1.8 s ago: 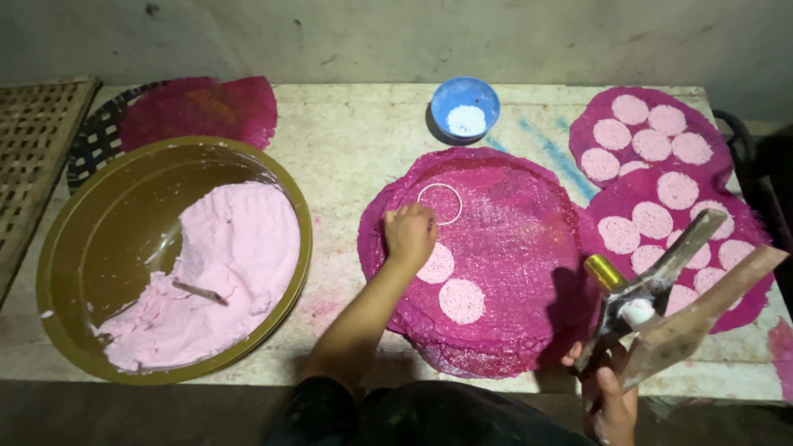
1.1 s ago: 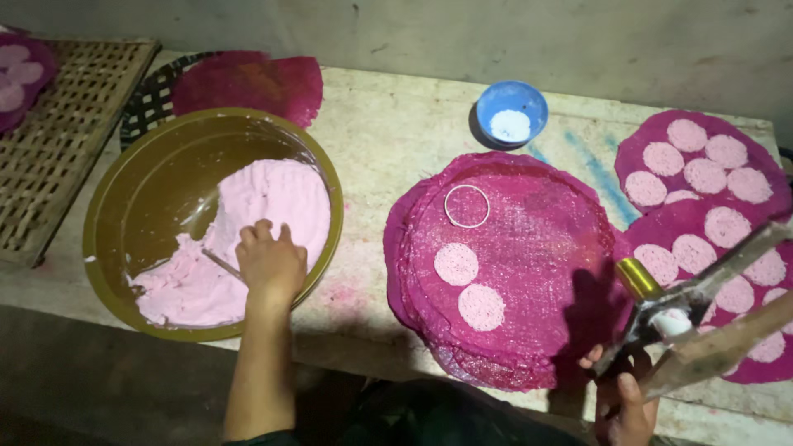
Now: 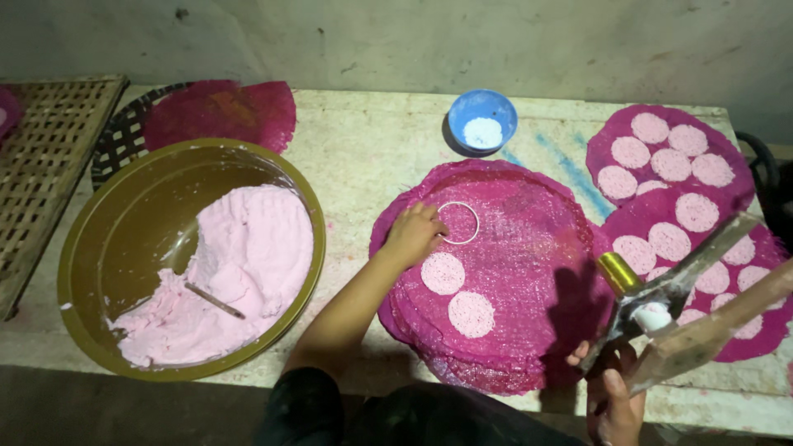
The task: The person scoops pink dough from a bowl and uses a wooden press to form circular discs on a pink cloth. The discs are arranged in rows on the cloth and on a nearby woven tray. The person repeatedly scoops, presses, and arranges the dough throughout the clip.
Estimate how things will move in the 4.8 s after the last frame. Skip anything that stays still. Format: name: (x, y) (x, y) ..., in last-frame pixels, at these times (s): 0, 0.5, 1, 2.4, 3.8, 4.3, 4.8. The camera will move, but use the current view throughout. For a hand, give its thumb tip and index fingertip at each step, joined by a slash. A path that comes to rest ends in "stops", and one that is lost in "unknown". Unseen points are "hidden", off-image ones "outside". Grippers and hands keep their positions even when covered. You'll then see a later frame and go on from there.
white plastic ring mold: (457, 223) (453, 221) (439, 224) stops
wooden press half with brass cylinder: (649, 302) (652, 298) (642, 291) (450, 284) (424, 211) (432, 209) (434, 204)
wooden press half with white plunger: (694, 339) (697, 334) (683, 330) (489, 264) (439, 196) (449, 191) (466, 201)
left hand: (441, 241)/(446, 234) (445, 234)/(447, 230) (273, 260)/(239, 232) (372, 180)/(432, 166) (355, 147)/(370, 152) (366, 145)/(381, 150) (392, 153)/(405, 151)
right hand: (611, 377)/(617, 335) (614, 374)/(629, 330) (603, 360)/(601, 323) (521, 286)/(497, 321) (467, 211)/(478, 235) (479, 202)/(495, 232) (494, 224)/(497, 246)

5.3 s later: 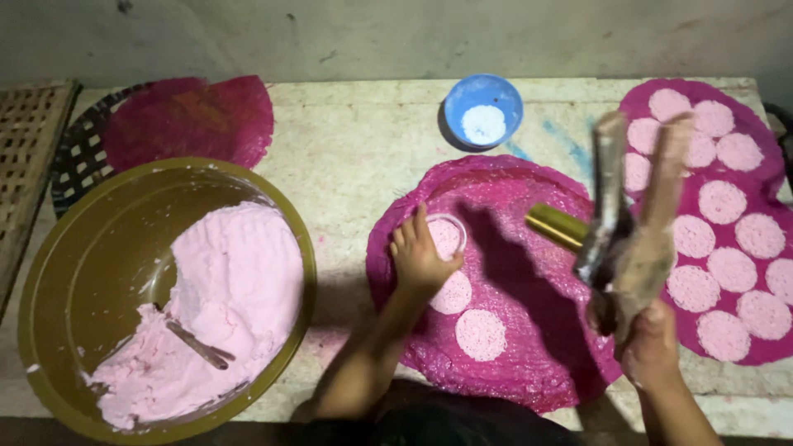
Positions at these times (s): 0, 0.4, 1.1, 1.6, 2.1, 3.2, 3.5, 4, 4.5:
white plastic ring mold: (444, 237) (471, 211) (447, 202) stops
wooden press half with brass cylinder: (597, 242) (644, 263) (463, 210) (471, 207) (464, 216) (205, 407) outside outside (22, 388)
wooden press half with white plunger: (647, 254) (696, 275) (471, 187) (479, 184) (474, 195) (351, 379) outside outside outside
flat wooden spatula: (198, 344) (198, 344) (198, 344) (198, 344) (198, 344) (198, 344) (198, 344) (198, 344) (185, 296)
left hand: (458, 254)/(418, 203) (486, 233)/(457, 170) (387, 139)/(400, 152) (404, 145)/(409, 159) (402, 150)/(406, 164) outside outside (28, 383)/(11, 372) (53, 361)/(3, 356)
right hand: (662, 314)/(619, 330) (700, 339)/(634, 325) (504, 196)/(525, 227) (509, 192)/(533, 206) (502, 204)/(519, 218) outside outside/(341, 431) (103, 333)/(113, 309) (213, 299)/(197, 276)

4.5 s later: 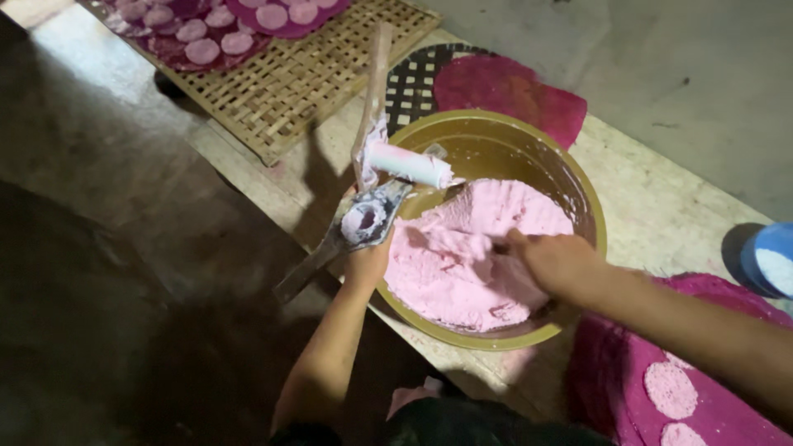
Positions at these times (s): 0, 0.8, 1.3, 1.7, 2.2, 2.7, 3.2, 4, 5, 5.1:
wooden press half with brass cylinder: (362, 223) (427, 227) (445, 242) (431, 216) (438, 212) (449, 263) (445, 260) (431, 227) (454, 223) (535, 281)
wooden press half with white plunger: (379, 151) (480, 160) (501, 202) (457, 149) (470, 142) (526, 223) (522, 217) (471, 141) (514, 151) (644, 232)
flat wooden spatula: (488, 245) (532, 257) (543, 270) (500, 265) (511, 247) (624, 286) (611, 278) (489, 208) (525, 263) (525, 263)
left hand: (390, 222)/(372, 194) (445, 214)/(435, 181) (468, 260)/(464, 233) (450, 207)/(417, 163) (453, 208)/(420, 155) (481, 267)/(485, 221) (481, 265)/(485, 213) (450, 215)/(429, 176) (485, 251)/(491, 244) (546, 326)/(566, 312)
right hand: (520, 267)/(510, 239) (595, 282)/(580, 265) (582, 304)/(561, 268) (525, 283)/(512, 253) (542, 279)/(530, 256) (538, 290)/(516, 263) (516, 276)/(501, 257) (540, 258)/(526, 220) (555, 242)/(551, 204) (718, 270)/(670, 208)

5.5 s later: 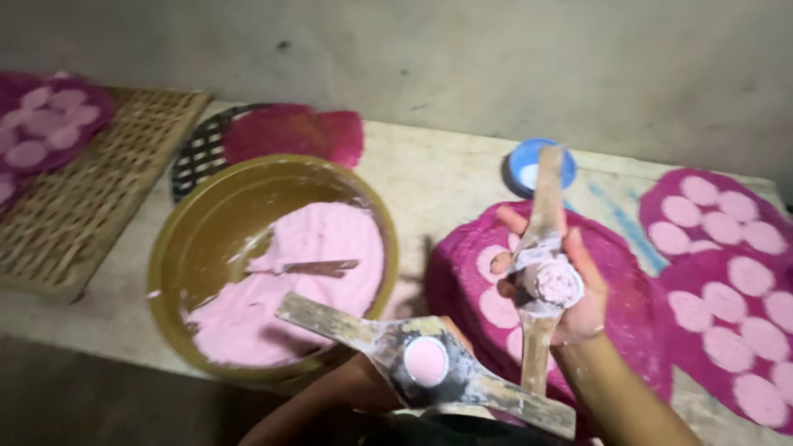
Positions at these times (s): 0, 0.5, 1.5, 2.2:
wooden press half with brass cylinder: (425, 362) (520, 366) (590, 261) (559, 223)
wooden press half with white plunger: (545, 275) (630, 393) (627, 241) (586, 210)
left hand: (427, 402)/(459, 372) (547, 396)/(561, 359) (531, 178)/(553, 172) (510, 151)/(523, 150)
right hand: (585, 232)/(532, 199) (658, 437)/(656, 405) (658, 267)/(635, 306) (610, 231)/(610, 267)

